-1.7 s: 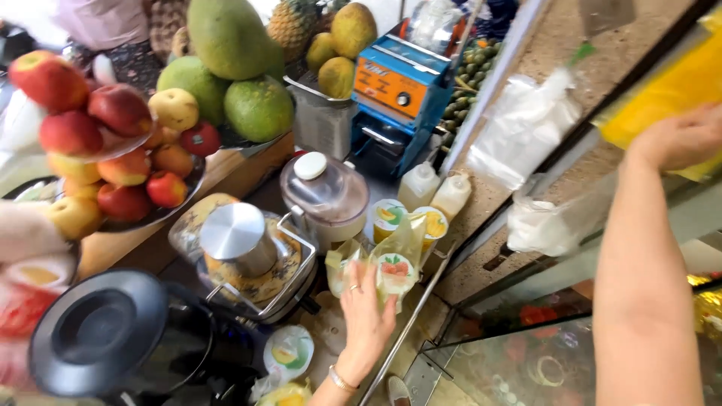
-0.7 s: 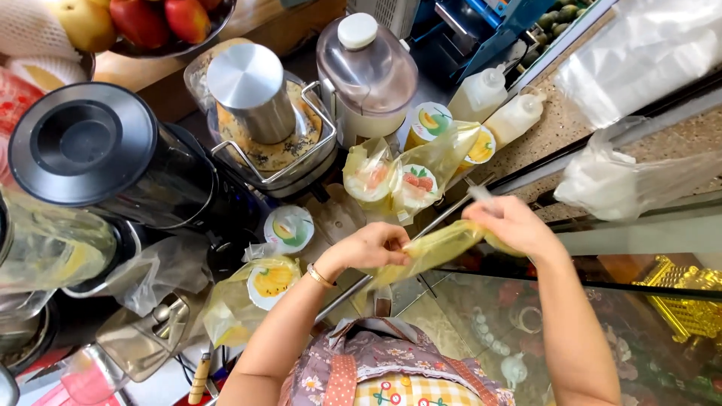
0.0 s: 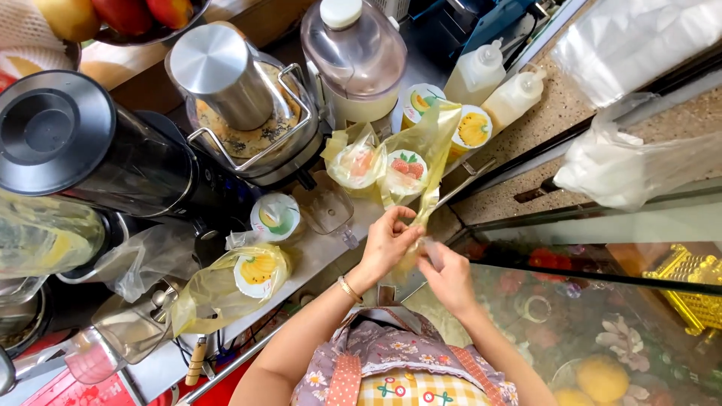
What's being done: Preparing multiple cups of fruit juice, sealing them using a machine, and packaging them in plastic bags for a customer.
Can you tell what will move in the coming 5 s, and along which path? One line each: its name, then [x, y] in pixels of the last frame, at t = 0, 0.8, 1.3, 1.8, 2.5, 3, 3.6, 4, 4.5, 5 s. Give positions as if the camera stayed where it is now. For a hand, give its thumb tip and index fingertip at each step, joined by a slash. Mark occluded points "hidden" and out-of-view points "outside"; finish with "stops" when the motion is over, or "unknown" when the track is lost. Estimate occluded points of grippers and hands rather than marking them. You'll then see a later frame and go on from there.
sealed juice cup with banana-print lid: [469, 131] [469, 131] [469, 131] [469, 131] [463, 235] [376, 215] [378, 213] [379, 206] stops
yellow plastic cup bag: [420, 226] [417, 238] [425, 252] [405, 241] [407, 224] [381, 221] [384, 219] [372, 212] stops
yellow plastic cup bag: hidden hidden hidden hidden hidden hidden hidden outside [706, 42] [459, 236]
bunch of clear wrapped straws: [432, 255] [468, 243] [457, 216] [473, 181] [534, 273] [407, 267] [511, 187] outside [718, 147] [559, 236]
left hand: [418, 230]/[411, 220] [392, 219]/[392, 228] [387, 238]/[394, 218] [369, 249]/[372, 242] [389, 249]/[389, 218] [352, 230]/[356, 190] [351, 216]/[350, 183] [367, 224]/[351, 179] [390, 214]/[405, 171] [413, 254]/[418, 245]
right hand: [422, 258]/[426, 246] [451, 224]/[445, 229] [439, 226]/[437, 233] [474, 146]/[474, 147] [507, 249]/[509, 244] [389, 225]/[390, 222] [518, 133]/[513, 138] outside [573, 141]/[567, 149] [503, 223]/[504, 233]

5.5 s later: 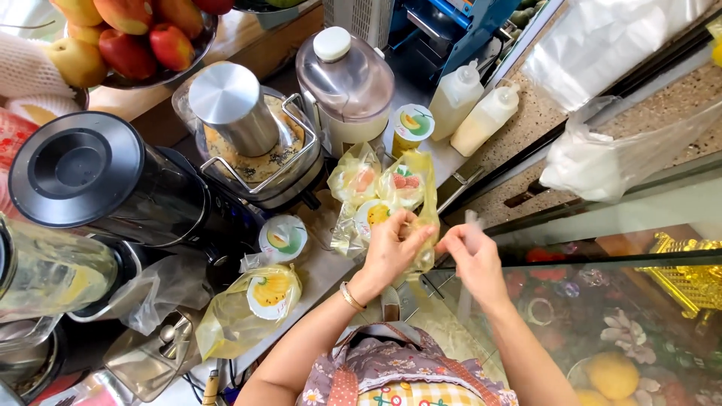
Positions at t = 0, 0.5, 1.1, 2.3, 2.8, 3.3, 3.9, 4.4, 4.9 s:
sealed juice cup with melon-print lid: [412, 126] [412, 126] hidden [503, 105] [437, 119] [426, 113] stops
yellow plastic cup bag: [424, 226] [431, 239] [414, 105] [445, 108] [433, 113] [430, 107] [448, 98] [440, 99] [431, 99]
bunch of clear wrapped straws: [473, 231] [474, 254] [486, 126] [527, 146] [457, 133] [472, 115] [504, 60] [503, 62] [477, 58]
left hand: [432, 231]/[415, 233] [423, 229]/[411, 228] [373, 79]/[382, 65] [443, 60]/[451, 80] [438, 79]/[435, 76] [422, 67]/[423, 74] [415, 54]/[425, 69] [409, 76]/[418, 78] [403, 71]/[414, 73]
right hand: [443, 240]/[442, 242] [464, 219]/[461, 225] [465, 98]/[457, 108] [539, 108]/[543, 104] [446, 115]/[447, 118] [457, 106]/[478, 100] [487, 67]/[506, 58] [537, 16]/[518, 38] [457, 44]/[458, 53]

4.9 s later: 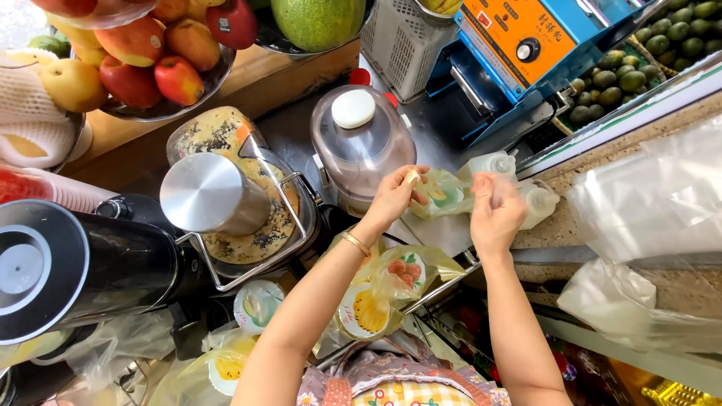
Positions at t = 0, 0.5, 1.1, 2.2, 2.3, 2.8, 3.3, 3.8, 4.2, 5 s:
yellow plastic cup bag: [361, 317] [361, 317] [361, 317] [340, 331] [345, 330] [341, 336] [335, 340] [331, 347] stops
yellow plastic cup bag: [442, 192] [420, 204] stops
bunch of clear wrapped straws: [499, 194] [492, 190] [483, 365] [443, 389] [423, 402] outside [357, 392] [376, 318] [330, 284] [236, 403]
left hand: [415, 172]/[427, 170] [373, 240]/[362, 206] [379, 328]/[352, 297] [312, 366]/[293, 337] [314, 366]/[303, 344] [325, 373]/[318, 362] [317, 379]/[303, 352] [313, 276]/[307, 266] [306, 268]/[316, 255] [261, 370]/[231, 348]
right hand: [479, 176]/[478, 178] [473, 185]/[493, 169] [470, 344]/[506, 346] [449, 361]/[433, 365] [425, 379]/[410, 373] outside/[382, 381] [350, 394]/[360, 369] [370, 313]/[373, 297] [316, 276]/[319, 272] [341, 286]/[341, 267]

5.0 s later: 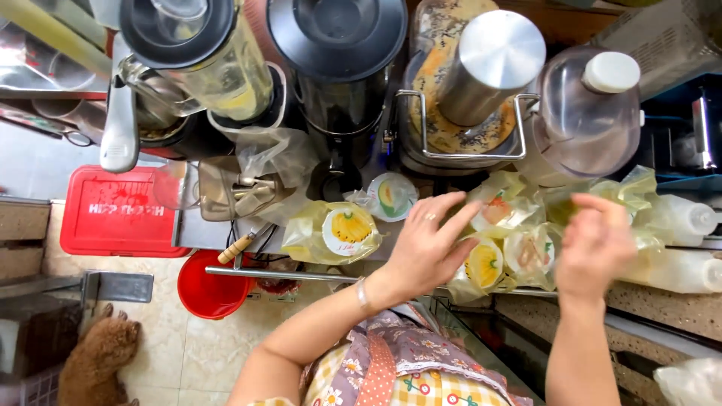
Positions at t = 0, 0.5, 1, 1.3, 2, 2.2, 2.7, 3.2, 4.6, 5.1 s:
banana-print juice cup in yellow bag: [349, 230] [331, 226] [307, 225] [347, 236] [338, 226] [341, 232] [335, 227] [339, 230] [436, 265] [426, 268]
yellow plastic cup bag: [476, 273] [476, 273] [476, 273] [476, 273] [476, 273] [476, 273] [476, 273] [476, 273] [504, 287] [506, 304]
bunch of clear wrapped straws: [407, 249] [324, 274] [362, 276] [446, 227] hidden hidden hidden hidden hidden hidden
left hand: [466, 236]/[468, 201] [293, 262]/[282, 227] [295, 241]/[268, 195] [362, 217]/[362, 206] [348, 295]/[314, 218] [303, 243]/[302, 226] [317, 227]/[304, 227] [368, 251]/[364, 238] [503, 281]/[506, 276] [486, 272]/[489, 268]
right hand: [584, 213]/[579, 200] [323, 278]/[324, 269] [379, 274]/[380, 265] [440, 228]/[442, 220] [381, 238]/[395, 233] [374, 232]/[381, 227] [363, 247]/[348, 226] [382, 247]/[379, 238] [464, 304]/[472, 297] [520, 345]/[521, 329]

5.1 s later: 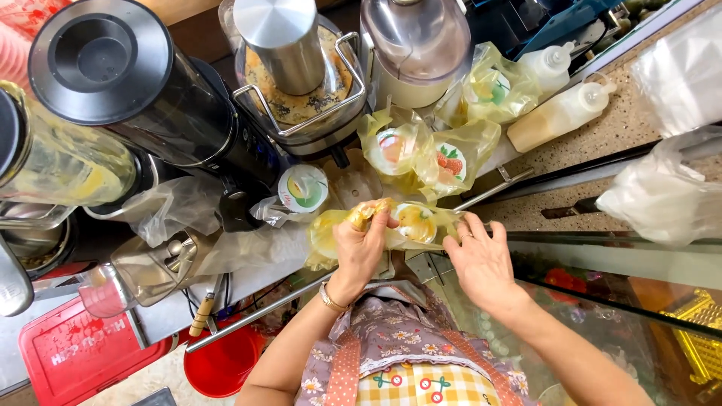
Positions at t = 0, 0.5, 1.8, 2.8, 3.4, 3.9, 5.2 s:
sealed juice cup with banana-print lid: [413, 224] [382, 248] [369, 262] [354, 275] [336, 278] [357, 264] [304, 262]
strawberry-print juice cup in yellow bag: [446, 165] [446, 165] [446, 165] [440, 159] [378, 337] [363, 324] [328, 310]
banana-print juice cup in yellow bag: [331, 235] [314, 250] [308, 272] [278, 281] [248, 324] [288, 300] [246, 303]
yellow plastic cup bag: [424, 228] [389, 258] [351, 268] [333, 284] [299, 313] [331, 284] [277, 270]
left hand: [386, 210]/[390, 205] [371, 257]/[379, 228] [385, 314]/[379, 268] [335, 309]/[349, 299] [338, 391]/[346, 309] [334, 343]/[345, 345] [289, 324]/[301, 310]
right hand: [459, 256]/[452, 242] [440, 264]/[440, 260] [372, 278]/[377, 276] [486, 119]/[490, 118] [367, 362]/[363, 350] [412, 168]/[385, 152] [406, 101]/[403, 97]

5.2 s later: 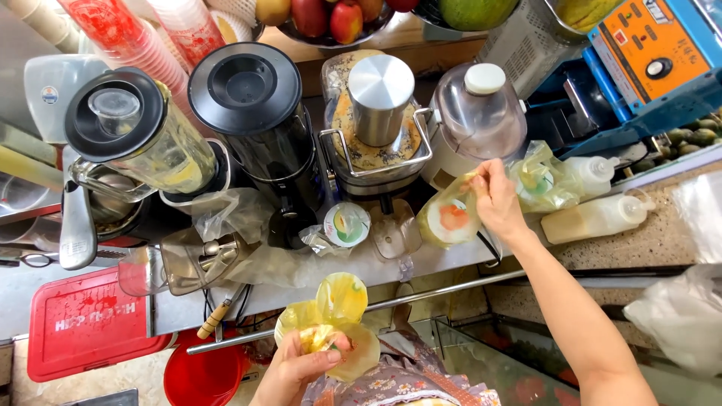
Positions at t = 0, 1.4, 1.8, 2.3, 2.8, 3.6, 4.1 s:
sealed juice cup with banana-print lid: [342, 298] [340, 329] [319, 326] [335, 334] [368, 310] [339, 290] [339, 300]
sealed juice cup with melon-print lid: [535, 180] [535, 180] [535, 180] [535, 180] [535, 180] [525, 186] [519, 235]
strawberry-print juice cup in yellow bag: [355, 352] hidden [310, 403] outside [339, 385] [352, 348] [339, 373]
orange-print juice cup in yellow bag: [450, 217] outside outside [372, 397] [390, 359] [379, 311] [376, 328]
banana-print juice cup in yellow bag: [300, 325] [298, 345] [273, 345] [295, 351] [319, 318] [301, 320] [297, 324]
yellow plastic cup bag: [340, 302] [340, 330] [319, 327] [335, 335] [366, 314] [339, 294] [338, 305]
yellow plastic cup bag: [538, 180] [538, 180] [538, 180] [538, 180] [538, 180] [525, 183] [529, 231]
left hand: [333, 356]/[342, 345] [367, 357]/[370, 378] [341, 354]/[343, 360] [344, 378]/[357, 403] [367, 368]/[376, 353] [348, 328]/[344, 334] [353, 346]/[347, 354]
right hand: [476, 179]/[475, 175] outside outside [356, 396]/[345, 369] [573, 210]/[567, 198] [550, 148]/[558, 152] [581, 199]/[577, 213]

